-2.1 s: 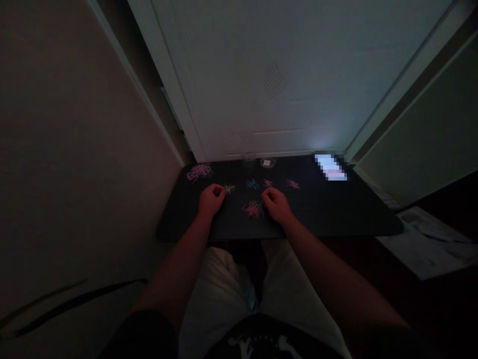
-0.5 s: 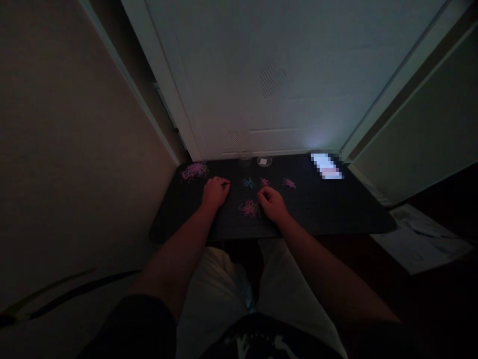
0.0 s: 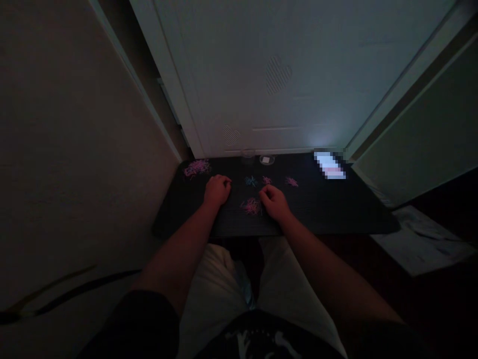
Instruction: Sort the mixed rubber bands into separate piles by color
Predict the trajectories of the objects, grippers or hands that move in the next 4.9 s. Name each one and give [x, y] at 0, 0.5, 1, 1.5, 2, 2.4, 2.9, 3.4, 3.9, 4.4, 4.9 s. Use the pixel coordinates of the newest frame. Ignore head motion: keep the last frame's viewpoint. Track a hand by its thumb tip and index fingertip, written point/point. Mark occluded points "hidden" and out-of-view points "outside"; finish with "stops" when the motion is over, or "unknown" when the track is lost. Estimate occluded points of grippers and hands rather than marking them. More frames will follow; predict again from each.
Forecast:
left hand: [228, 184]/[231, 183] [240, 200]/[241, 195] [238, 207]/[239, 206] [239, 199]/[238, 200] [249, 198]/[249, 200] stops
right hand: [260, 192]/[262, 198] [259, 191]/[261, 197] [260, 192]/[262, 197] [254, 198]/[253, 196] [253, 199]/[252, 199] [256, 196]/[256, 198] [256, 196]/[256, 197] stops

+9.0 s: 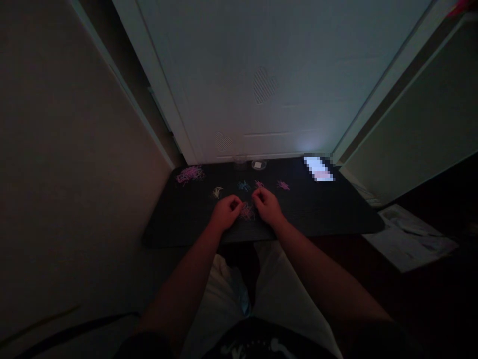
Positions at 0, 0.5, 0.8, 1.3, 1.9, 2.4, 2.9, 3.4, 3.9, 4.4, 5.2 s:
pink rubber band: [249, 199] [246, 202] [247, 202] [246, 202] [245, 203] [246, 203] [246, 201] [264, 185] [263, 185] hidden hidden
right hand: [253, 198]/[252, 200] [248, 205]/[247, 206] [250, 202]/[249, 203] [249, 202]/[249, 205] [248, 203]/[248, 205] [249, 203]/[249, 205] [250, 201]/[249, 203] [266, 186]/[266, 188] [266, 188]/[263, 188] [255, 208]/[251, 208] [253, 202]/[253, 205]

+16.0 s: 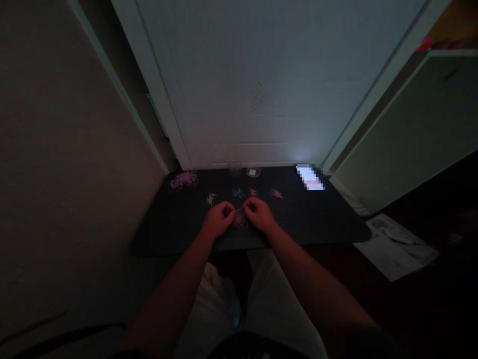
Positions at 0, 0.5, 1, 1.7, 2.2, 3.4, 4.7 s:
pink rubber band: [240, 208] [239, 208] [240, 208] [241, 206] [239, 208] [254, 193] hidden
right hand: [246, 209]/[244, 209] [243, 210]/[241, 211] [243, 210]/[242, 211] [243, 209]/[241, 207] [244, 210]/[241, 209] [257, 194]/[256, 195] [256, 201]/[252, 200]

